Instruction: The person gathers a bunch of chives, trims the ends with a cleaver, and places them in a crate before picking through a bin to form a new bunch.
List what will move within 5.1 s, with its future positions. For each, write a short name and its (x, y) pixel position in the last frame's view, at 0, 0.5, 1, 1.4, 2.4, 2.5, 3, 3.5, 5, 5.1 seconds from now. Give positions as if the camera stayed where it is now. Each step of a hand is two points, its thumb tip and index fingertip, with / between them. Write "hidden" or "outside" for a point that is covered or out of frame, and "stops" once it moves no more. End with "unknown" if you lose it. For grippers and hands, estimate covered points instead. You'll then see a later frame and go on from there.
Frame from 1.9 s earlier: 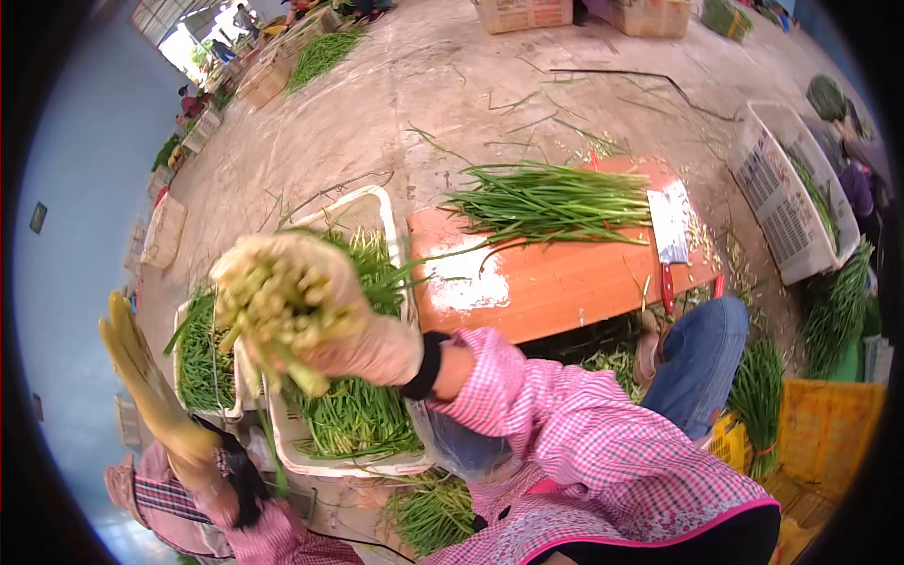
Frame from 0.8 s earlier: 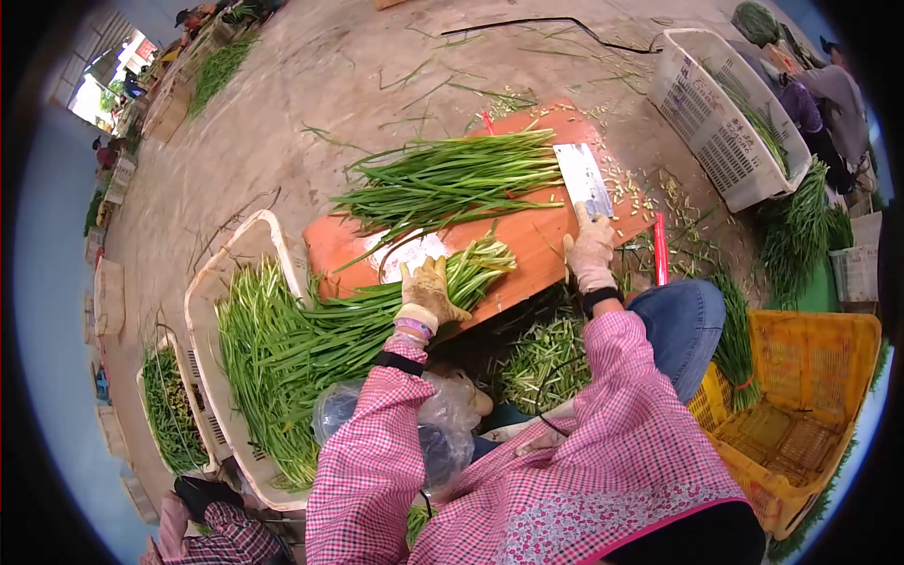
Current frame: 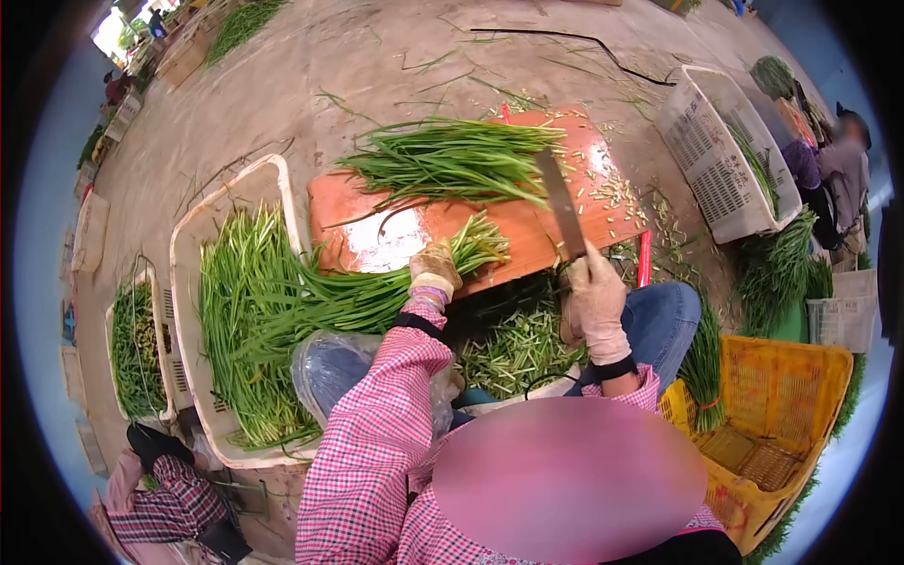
bunch of green chives: (384, 290) (380, 285) (389, 281) (385, 292) (367, 293) (368, 291) (364, 280) (212, 278) (369, 547) (371, 547)
red-handled cleaver: (564, 212) (534, 242) (527, 224) (502, 249) (540, 233) (590, 220) (589, 193) stops
left hand: (454, 278)/(441, 248) (463, 289)/(441, 244) (465, 273)/(453, 233) (457, 263)/(455, 251) (450, 308)/(419, 239) (444, 309)/(419, 245) (434, 279)/(423, 245) (218, 261)/(202, 226) (376, 531)/(364, 521) (381, 532)/(365, 521)
right hand: (584, 256)/(586, 238) (572, 270)/(564, 259) (555, 263)/(551, 244) (523, 287)/(526, 280) (554, 275)/(561, 279) (586, 243)/(601, 230) (518, 220)/(509, 206) (499, 338)/(492, 323) (486, 316)/(481, 313) (487, 315)/(483, 313)

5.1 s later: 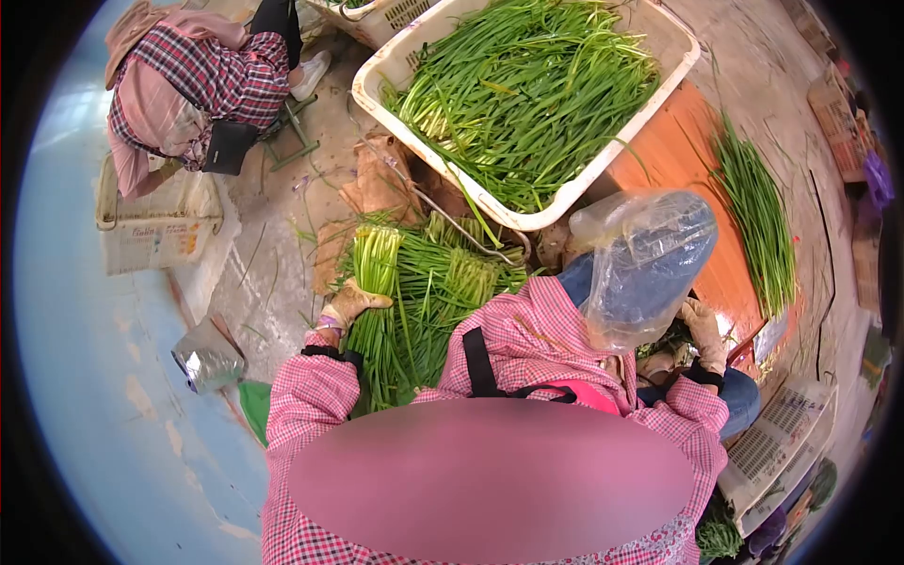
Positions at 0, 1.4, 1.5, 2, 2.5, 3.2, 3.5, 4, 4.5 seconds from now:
bunch of green chives: (374, 311) (461, 275) (461, 275) (461, 275) hidden hidden hidden hidden hidden
loose bunch of green chives: (756, 219) (756, 219) (756, 219) (756, 219) (752, 231) (750, 217) (745, 221) (725, 222) (765, 213)
thin red tie strip: (797, 247) (797, 247) (797, 247) (797, 247) (797, 247) (797, 247) (784, 252) (779, 262) hidden
left hand: (391, 307)/(387, 280) (520, 283)/(526, 264) (531, 287)/(537, 266) (797, 245)/(823, 239) (783, 256)/(792, 237) (762, 260)/(789, 245) (767, 257)/(773, 249) (753, 266)/(755, 262) (760, 159)/(765, 148)
right hand: (681, 305)/(674, 299) (742, 347)/(758, 345) (742, 345)/(758, 342) (753, 308)/(762, 307) (765, 305)/(770, 304) (791, 286)/(802, 282) (760, 278)/(765, 279) (747, 305)/(760, 291) (744, 318)/(748, 316)

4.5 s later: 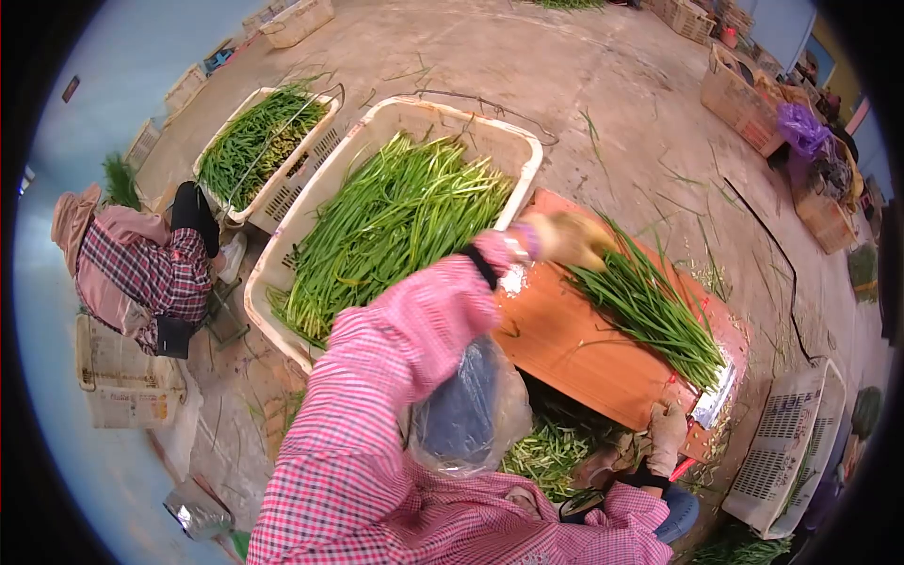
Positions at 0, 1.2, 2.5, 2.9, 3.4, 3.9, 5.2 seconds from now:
bunch of green chives: hidden (481, 210) (445, 227) (437, 229) (444, 234) (440, 236) (515, 325)
left hand: (600, 269)/(611, 247) (488, 209)/(467, 174) (465, 209)/(451, 183) (419, 175)/(419, 161) (423, 186)/(425, 187) (435, 191)/(440, 194) (545, 375)/(597, 290)
right hand: (656, 408)/(664, 401) (576, 315)/(571, 297) (437, 176)/(440, 175) (441, 174)/(444, 166) (441, 173)/(442, 166) (437, 175)/(441, 169) (590, 327)/(606, 317)

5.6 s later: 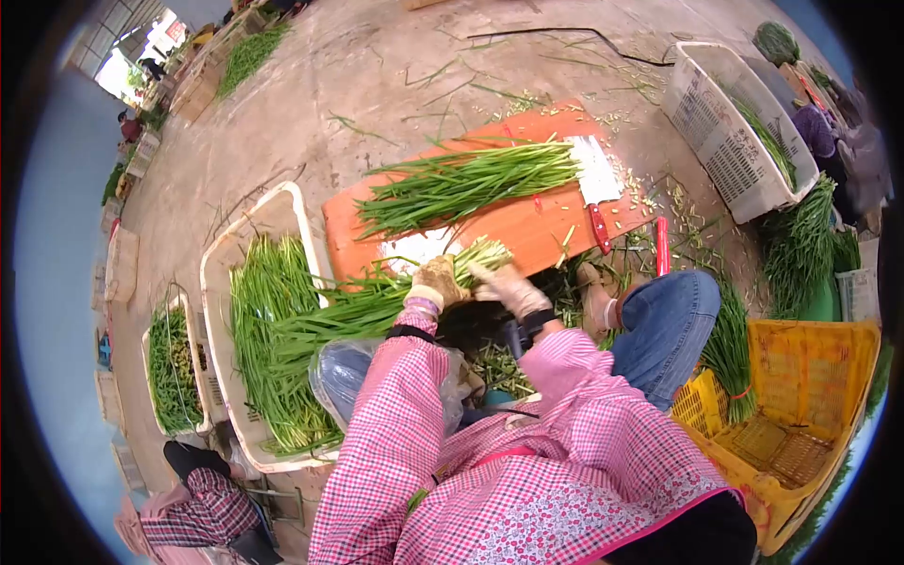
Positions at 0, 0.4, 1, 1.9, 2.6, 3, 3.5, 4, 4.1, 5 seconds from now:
red-handled cleaver: (595, 184) (594, 177) (543, 202) (482, 255) (587, 150) (591, 136) (590, 146) stops
left hand: (469, 295)/(451, 259) (468, 300)/(451, 259) (462, 281)/(451, 264) (462, 281)/(459, 276) (458, 293)/(455, 278) (461, 301)/(461, 261) (448, 282)/(450, 252) (453, 284)/(450, 243) (455, 287)/(451, 244) (452, 301)/(451, 285)
right hand: (472, 268)/(470, 276) (584, 224)/(591, 196) (559, 262)/(560, 259) (504, 291)/(514, 296) (598, 191)/(605, 182) (602, 161)/(598, 143) (526, 227)/(519, 222) (487, 271)/(489, 262) (512, 300)/(513, 292) (476, 307)/(458, 260)

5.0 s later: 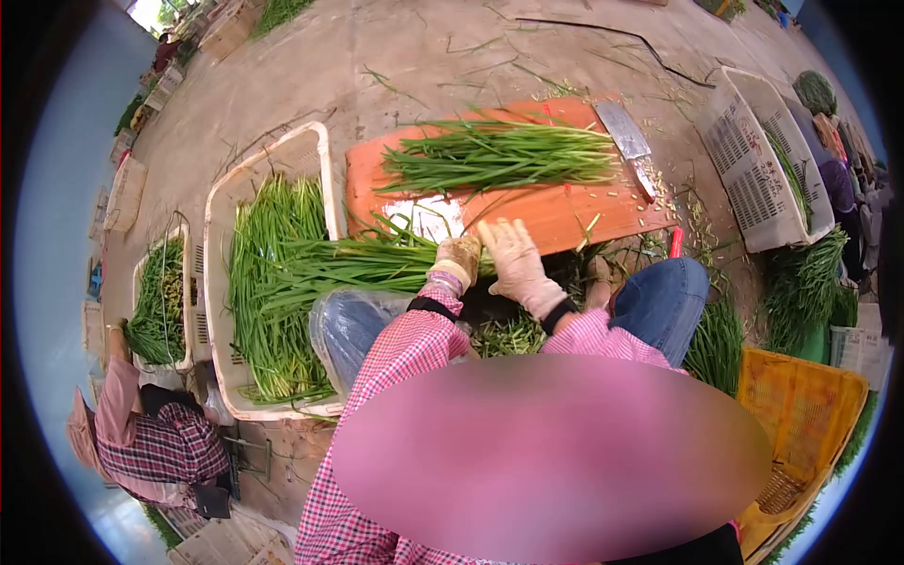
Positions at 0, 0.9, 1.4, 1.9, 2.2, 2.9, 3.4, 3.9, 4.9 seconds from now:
bunch of green chives: (381, 264) (393, 210) (404, 255) (412, 265) (396, 246) (494, 205) (471, 238) (386, 266) (331, 221)
left hand: (467, 267)/(469, 250) (317, 250)/(341, 213) (363, 284)/(405, 238) (375, 261)/(397, 211) (406, 257)/(424, 236) (514, 276)/(492, 231) (500, 299)/(492, 269) (430, 286)/(434, 265) (276, 195)/(284, 174)
right hand: (493, 276)/(485, 224) (492, 278)/(500, 276) (525, 363)/(507, 350) (567, 379)/(539, 354) (492, 333)/(462, 245) (516, 300)/(505, 286) (493, 346)/(473, 312) (492, 281)/(475, 251) (524, 163)/(515, 161)

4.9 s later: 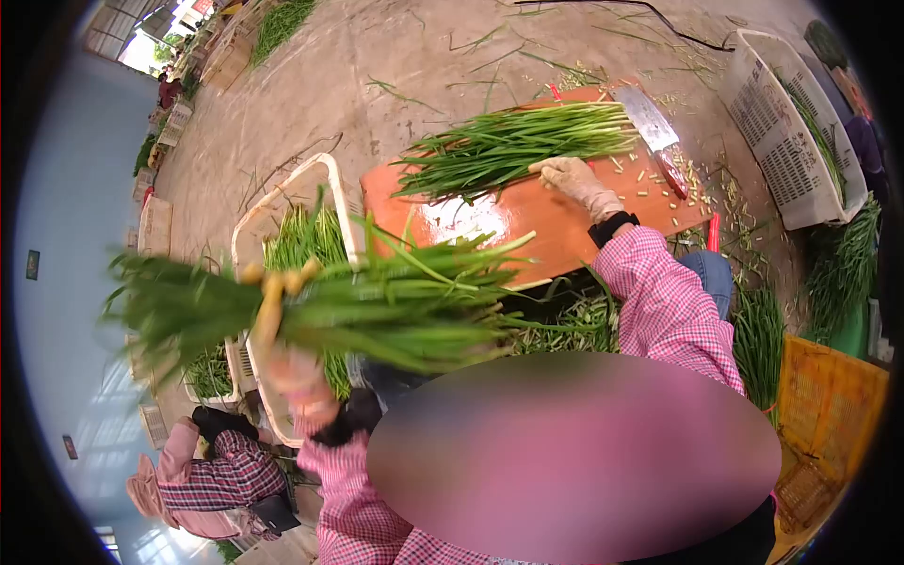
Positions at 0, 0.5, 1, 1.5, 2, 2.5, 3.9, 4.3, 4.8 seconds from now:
bunch of green chives: (332, 304) (379, 287) (392, 386) (394, 377) (375, 375) (399, 359) (388, 369) stops
left hand: (271, 291)/(276, 263) (308, 279)/(320, 258) (321, 418)/(318, 394) (328, 410)/(324, 380) (317, 396)/(316, 386) (323, 386)/(312, 371) (323, 412)/(327, 372) (325, 418)/(341, 381) (324, 409)/(339, 374)
right hand: (543, 173)/(534, 171) (471, 304)/(489, 244) (520, 357)/(517, 356) (502, 350)/(492, 336) (449, 458)/(464, 456) (616, 315)/(610, 318) (468, 377)/(478, 365) (609, 301)/(609, 305) (500, 396)/(505, 389)

